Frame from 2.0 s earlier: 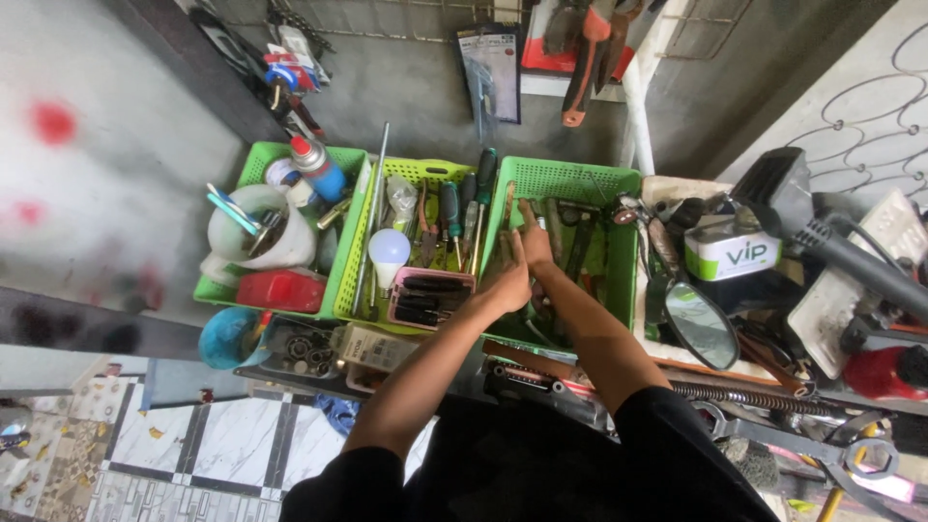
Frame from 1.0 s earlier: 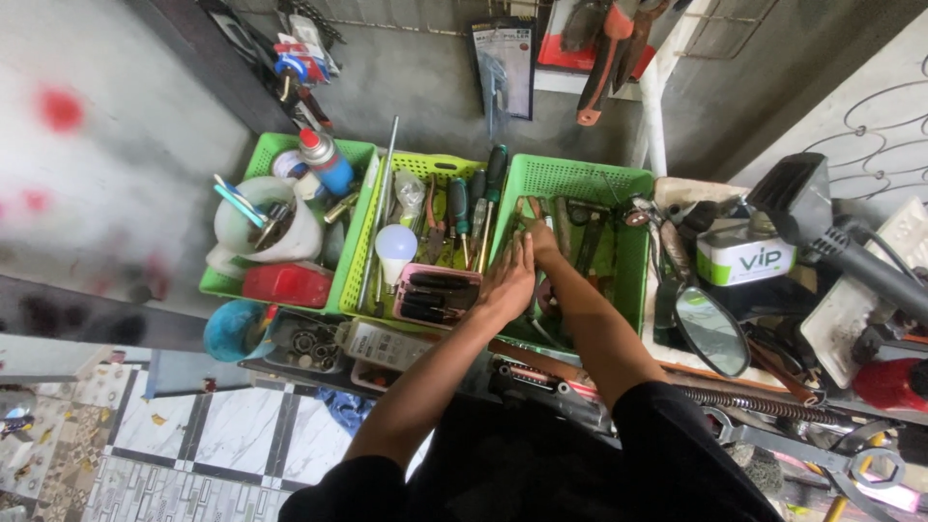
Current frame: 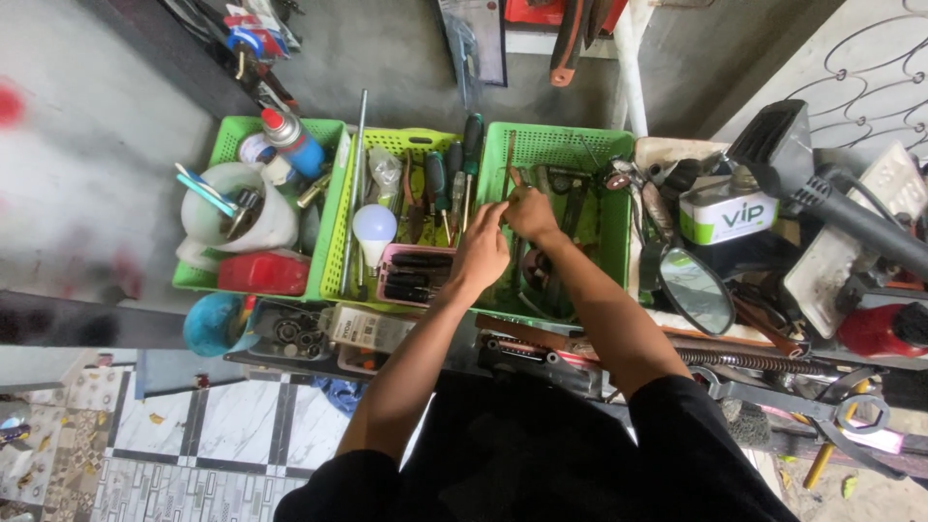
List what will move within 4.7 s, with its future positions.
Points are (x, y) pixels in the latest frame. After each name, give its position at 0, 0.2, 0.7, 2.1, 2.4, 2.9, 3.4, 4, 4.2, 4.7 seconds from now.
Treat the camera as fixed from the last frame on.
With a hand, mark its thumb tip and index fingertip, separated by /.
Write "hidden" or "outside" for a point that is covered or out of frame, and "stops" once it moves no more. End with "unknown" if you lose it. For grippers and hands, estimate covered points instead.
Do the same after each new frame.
long rusty metal rod: (505, 196) (504, 196) (595, 189) (700, 374) (661, 364) hidden hidden hidden hidden hidden
long green tool with black handle: hidden hidden hidden (585, 262) (585, 262) (585, 262) (581, 248) (584, 316) (617, 348) (764, 411)
left hand: (494, 237)/(501, 203) (495, 236)/(503, 205) (526, 255)/(514, 225) (655, 358)/(656, 345) (611, 335)/(611, 322) (557, 290)/(548, 271) (572, 285)/(559, 301) (523, 369)/(507, 364) (550, 402)/(534, 389) (681, 410)/(681, 379)
right hand: (504, 206)/(508, 205) (506, 211)/(509, 209) (587, 197)/(584, 201) (732, 374)/(722, 378) (685, 362)/(693, 374) (575, 308)/(582, 303) (591, 301)/(591, 301) (609, 305)/(595, 295) (648, 337)/(633, 329) (807, 407)/(792, 418)

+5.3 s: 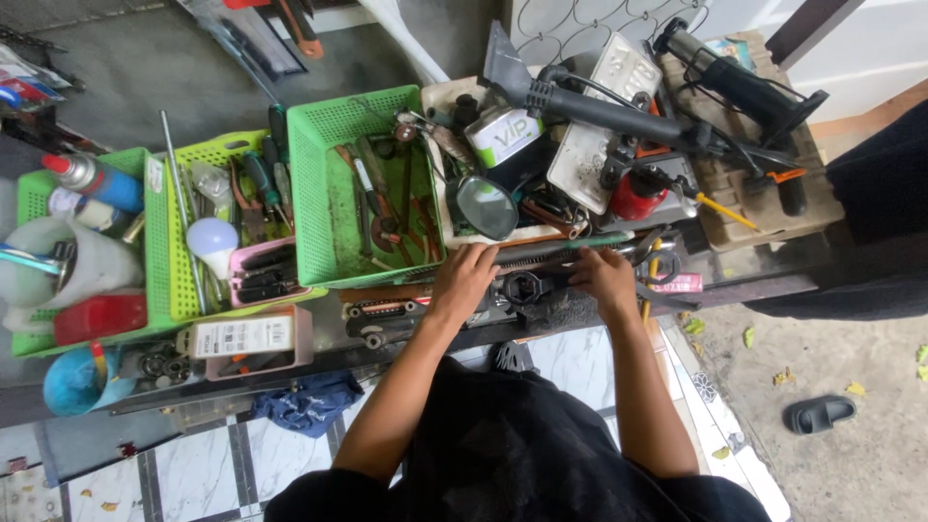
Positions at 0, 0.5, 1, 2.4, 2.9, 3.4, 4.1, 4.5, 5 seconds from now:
file with pale wooden handle: (376, 175) (376, 175) (376, 175) (365, 190) (356, 204) (380, 247) (462, 287) (494, 278) (552, 271)
left hand: (496, 269)/(494, 248) (456, 258)/(450, 242) (353, 246)/(333, 215) (347, 240)/(337, 224) (350, 223)/(358, 206) (360, 247)/(375, 235) (433, 301)/(438, 266) (434, 290)/(453, 286) (508, 289)/(498, 274)
right hand: (586, 249)/(580, 251) (497, 266)/(502, 264) (364, 255)/(358, 216) (376, 210)/(377, 221) (393, 255)/(396, 255) (467, 270)/(467, 264) (541, 275)/(540, 265) (571, 270)/(567, 263) (600, 263)/(600, 254)

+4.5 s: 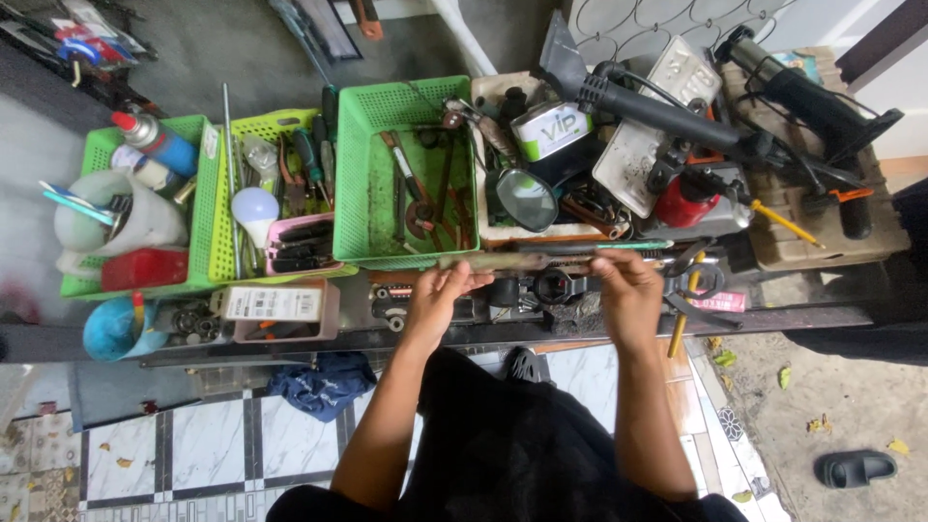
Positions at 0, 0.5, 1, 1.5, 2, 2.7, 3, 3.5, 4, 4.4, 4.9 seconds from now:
file with pale wooden handle: (519, 261) (577, 265) (604, 263) (586, 266) (588, 258) stops
flat rusty metal file: (444, 177) (444, 177) (444, 177) (444, 177) (444, 177) (451, 165) (446, 167) (399, 199) (376, 199) (363, 194) (366, 202)
left hand: (460, 263)/(478, 264) (531, 276)/(523, 261) (559, 273)/(554, 263) (539, 275)/(534, 256) (394, 218)/(388, 207) (402, 214)/(394, 201) (400, 213)/(395, 204) (380, 194)/(397, 208) (332, 181)/(348, 187) (317, 191)/(325, 187) (319, 203)/(327, 194)
right hand: (598, 262)/(595, 254) (628, 262)/(629, 254) (650, 263)/(652, 249) (592, 268)/(596, 247) (431, 226)/(438, 214) (435, 207)/(460, 192) (425, 201)/(455, 205) (424, 226)/(425, 232) (431, 215)/(431, 202) (443, 202)/(449, 179) (454, 208)/(454, 188)

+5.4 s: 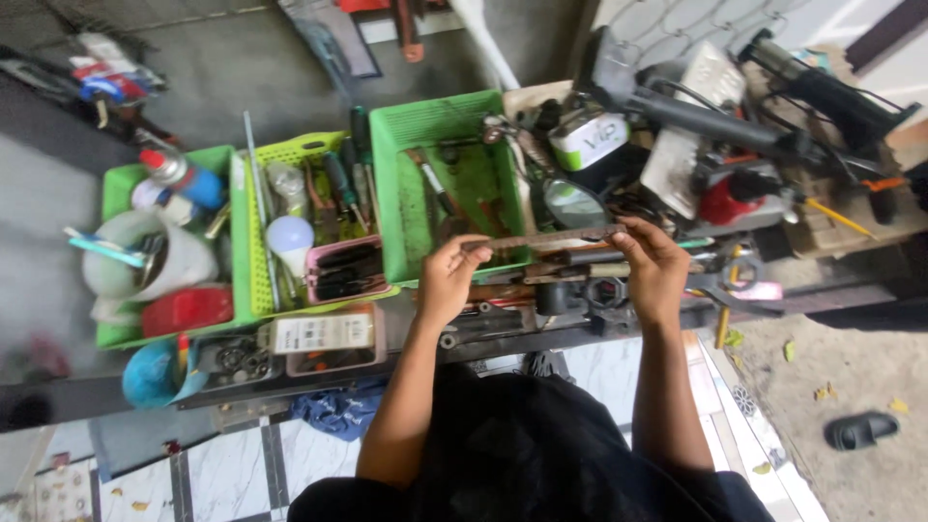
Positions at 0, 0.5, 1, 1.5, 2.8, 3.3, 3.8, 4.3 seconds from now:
flat rusty metal file: (541, 238) (625, 260) (638, 259) (613, 257) hidden hidden hidden hidden
white and black marker: (436, 186) (436, 186) (436, 186) (436, 186) (436, 186) (438, 178) (432, 177) (421, 205)
left hand: (486, 252)/(488, 241) (577, 270)/(572, 255) (585, 265)/(577, 254) (559, 262)/(552, 243) (426, 221)/(423, 201) (423, 223)/(420, 204) (423, 222)/(418, 202) (397, 200)/(405, 187)
right hand: (619, 235)/(620, 220) (682, 260)/(682, 249) (688, 257)/(693, 250) (633, 257)/(639, 240) (445, 231)/(466, 221) (445, 211)/(461, 191) (443, 200)/(454, 202) (453, 220)/(462, 215)

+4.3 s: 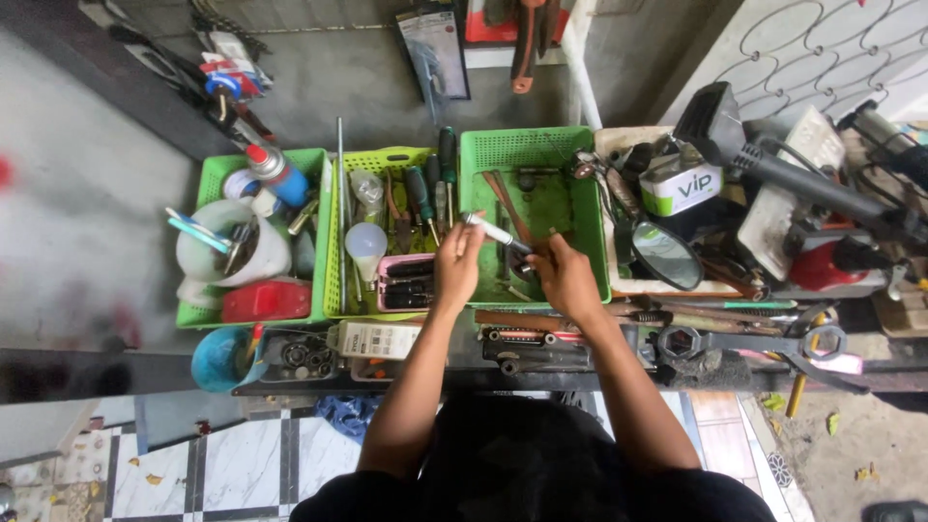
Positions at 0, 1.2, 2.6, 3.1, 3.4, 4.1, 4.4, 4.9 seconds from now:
white and black marker: (502, 236) (662, 313) (718, 304) stops
left hand: (479, 228)/(486, 216) (639, 320)/(638, 299) (582, 290)/(578, 275) (520, 265)/(514, 246) (504, 261)/(502, 244) (494, 260)/(495, 249) (495, 258)/(495, 248) (499, 251)/(497, 245)
right hand: (532, 255)/(541, 252) (707, 326)/(715, 312) (732, 311)/(770, 293) (558, 283)/(561, 259) (517, 267)/(532, 252) (497, 264)/(511, 261) (498, 260)/(511, 263) (535, 262)/(530, 270)

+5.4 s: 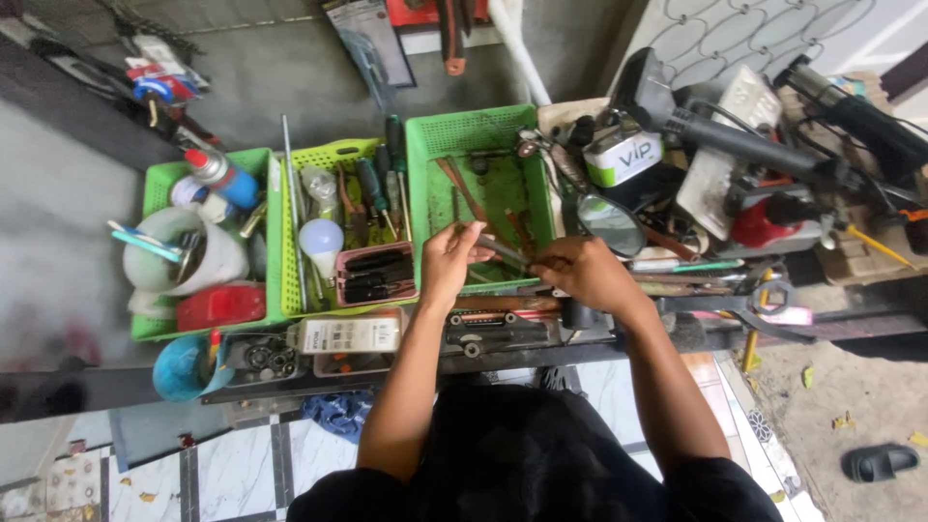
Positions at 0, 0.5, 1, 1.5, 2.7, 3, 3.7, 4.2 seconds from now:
short dark metal chisel: (505, 251) (572, 259) (653, 288) (665, 283) hidden hidden hidden hidden
left hand: (476, 226)/(484, 226) (529, 246)/(534, 240) (610, 291)/(602, 281) (616, 288)/(621, 275) (585, 267)/(582, 252) (523, 254)/(520, 240) (459, 236)/(450, 219) (459, 236)/(451, 224)
right hand: (538, 272)/(539, 260) (611, 279)/(615, 264) (687, 301)/(686, 289) (700, 292)/(696, 278) (650, 277)/(661, 256) (587, 265)/(591, 241) (486, 253)/(500, 243) (475, 225)/(498, 221)

